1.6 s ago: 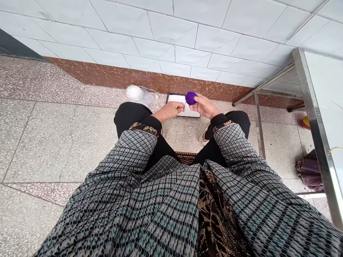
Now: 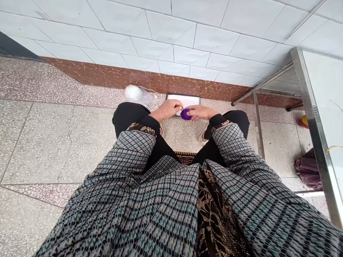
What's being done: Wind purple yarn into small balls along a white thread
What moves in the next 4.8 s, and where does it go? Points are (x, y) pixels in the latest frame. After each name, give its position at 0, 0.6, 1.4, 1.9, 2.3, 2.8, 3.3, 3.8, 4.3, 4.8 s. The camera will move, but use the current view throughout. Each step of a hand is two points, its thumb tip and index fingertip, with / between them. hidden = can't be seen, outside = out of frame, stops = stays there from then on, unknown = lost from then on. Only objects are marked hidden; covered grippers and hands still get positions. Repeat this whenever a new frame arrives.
large purple yarn ball: (186, 114) (186, 108) (187, 113) (189, 101) (188, 113) (193, 95) (189, 119) (194, 107) (190, 115) (193, 99)
left hand: (181, 108)/(181, 111) (178, 105)/(179, 109) (181, 107)/(182, 110) (185, 117)/(185, 120) (182, 109)/(183, 111) (184, 116)/(185, 118) (182, 112)/(183, 115) (182, 103)/(179, 108) (183, 109)/(183, 113) (186, 118)/(185, 121)
right hand: (184, 115)/(182, 112) (185, 109)/(184, 104) (184, 115)/(184, 111) (188, 100)/(190, 98) (185, 115)/(186, 111) (190, 94)/(193, 93) (188, 122)/(185, 118) (195, 107)/(190, 102) (188, 117)/(187, 111) (192, 100)/(194, 97)

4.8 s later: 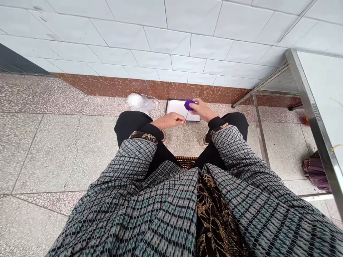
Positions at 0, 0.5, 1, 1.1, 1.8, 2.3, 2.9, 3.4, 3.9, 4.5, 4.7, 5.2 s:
large purple yarn ball: (190, 105) (185, 113) (188, 117) (186, 121) (188, 116) (185, 118) (188, 113) (188, 104) (185, 122) (187, 112) (187, 120) (185, 115)
tiny purple yarn ball: hidden hidden hidden hidden hidden hidden (181, 114) (187, 119) (189, 115) (190, 111) (191, 110) (192, 108)
left hand: (183, 123)/(183, 126) (178, 117)/(176, 120) (180, 119)/(181, 122) (178, 115)/(179, 117) (182, 120)/(181, 122) (179, 114)/(179, 117) (183, 123)/(182, 125) (180, 116)/(180, 119) (179, 116)/(180, 117) (182, 123)/(182, 125) (179, 115)/(179, 118) (179, 112)/(179, 115)
right hand: (188, 106)/(191, 103) (185, 113)/(183, 109) (186, 119)/(187, 114) (186, 124)/(184, 120) (186, 117)/(187, 113) (184, 122)/(181, 117) (185, 115)/(188, 110) (185, 104)/(186, 102) (184, 124)/(183, 119) (184, 112)/(187, 108) (183, 121)/(184, 117) (183, 119)/(182, 113)

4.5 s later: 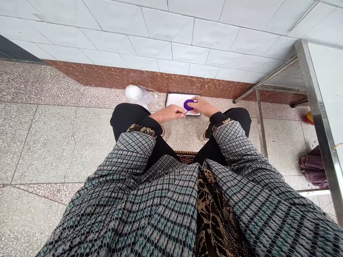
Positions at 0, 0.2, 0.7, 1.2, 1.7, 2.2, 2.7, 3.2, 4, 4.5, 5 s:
large purple yarn ball: (189, 105) (188, 114) (186, 108) (189, 97) (185, 113) (184, 110) (184, 108) (189, 109) (188, 108) (192, 92) (187, 117)
left hand: (183, 117)/(183, 119) (180, 109)/(180, 111) (180, 105)/(180, 108) (182, 115)/(183, 119) (178, 106)/(179, 109) (177, 106)/(180, 109) (177, 105)/(178, 108) (182, 112)/(183, 115) (182, 114)/(183, 117) (180, 111)/(181, 114) (179, 114)/(179, 117)
right hand: (185, 105)/(189, 101) (184, 114)/(185, 110) (184, 112)/(183, 106) (186, 95)/(188, 95) (183, 112)/(183, 110) (182, 112)/(182, 106) (182, 109)/(182, 104) (184, 110)/(188, 105) (184, 110)/(187, 104) (188, 90)/(188, 90) (186, 120)/(185, 114)

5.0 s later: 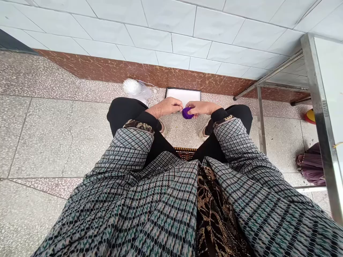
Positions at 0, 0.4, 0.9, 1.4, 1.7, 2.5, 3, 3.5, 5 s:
large purple yarn ball: (188, 113) (190, 99) (190, 101) (188, 107) (186, 109) (190, 105) (190, 92) (186, 112) (190, 104)
left hand: (180, 110)/(180, 113) (178, 107)/(177, 110) (185, 113)/(183, 116) (183, 107)/(181, 111) (181, 103)/(179, 106) (183, 109)/(183, 112) (181, 108)/(182, 111) (180, 102)/(181, 105) (182, 112)/(183, 114)
right hand: (187, 116)/(186, 110) (190, 96)/(187, 95) (187, 102)/(191, 97) (184, 111)/(185, 104) (187, 114)/(182, 107) (186, 108)/(188, 102) (187, 91)/(188, 90) (185, 115)/(183, 109) (187, 107)/(190, 101)

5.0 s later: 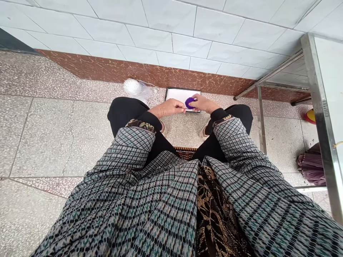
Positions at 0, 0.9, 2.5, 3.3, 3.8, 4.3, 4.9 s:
large purple yarn ball: (190, 104) (186, 108) (187, 96) (194, 40) (195, 36) (196, 46) (201, 22)
tiny purple yarn ball: hidden (176, 109) hidden hidden (174, 62) (179, 54) (182, 55)
left hand: (182, 111)/(183, 114) (179, 103)/(180, 106) (173, 108)/(178, 95) (186, 67)/(186, 74) (188, 28)/(187, 37) (192, 36)/(190, 44) (188, 51)/(187, 57)
right hand: (187, 106)/(190, 100) (185, 108)/(184, 103) (186, 94)/(187, 92) (192, 35)/(195, 39) (197, 29)/(191, 29) (195, 46)/(194, 42) (199, 16)/(199, 20)

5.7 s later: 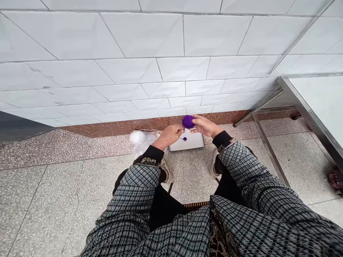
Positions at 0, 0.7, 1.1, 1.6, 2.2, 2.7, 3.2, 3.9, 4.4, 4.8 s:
large purple yarn ball: (189, 121) (187, 136) (186, 130) (189, 123) (187, 122) (188, 136) (190, 120) (192, 114) (187, 133) (190, 125)
tiny purple yarn ball: (185, 138) (191, 137) (195, 136) (197, 141) (194, 146) (183, 144) (173, 148) hidden hidden hidden
left hand: (183, 130)/(183, 134) (181, 129)/(182, 132) (180, 126)/(181, 129) (186, 134)/(187, 137) (182, 128)/(183, 132) (180, 128)/(181, 131) (186, 136)/(187, 140) (186, 135)/(187, 139) (180, 127)/(182, 130) (186, 135)/(187, 138)
right hand: (188, 122)/(187, 119) (188, 138)/(184, 133) (185, 134)/(184, 128) (186, 124)/(189, 120) (185, 121)/(185, 119) (186, 137)/(185, 132) (188, 120)/(191, 118) (190, 111)/(193, 111) (186, 133)/(184, 128) (188, 127)/(190, 122)

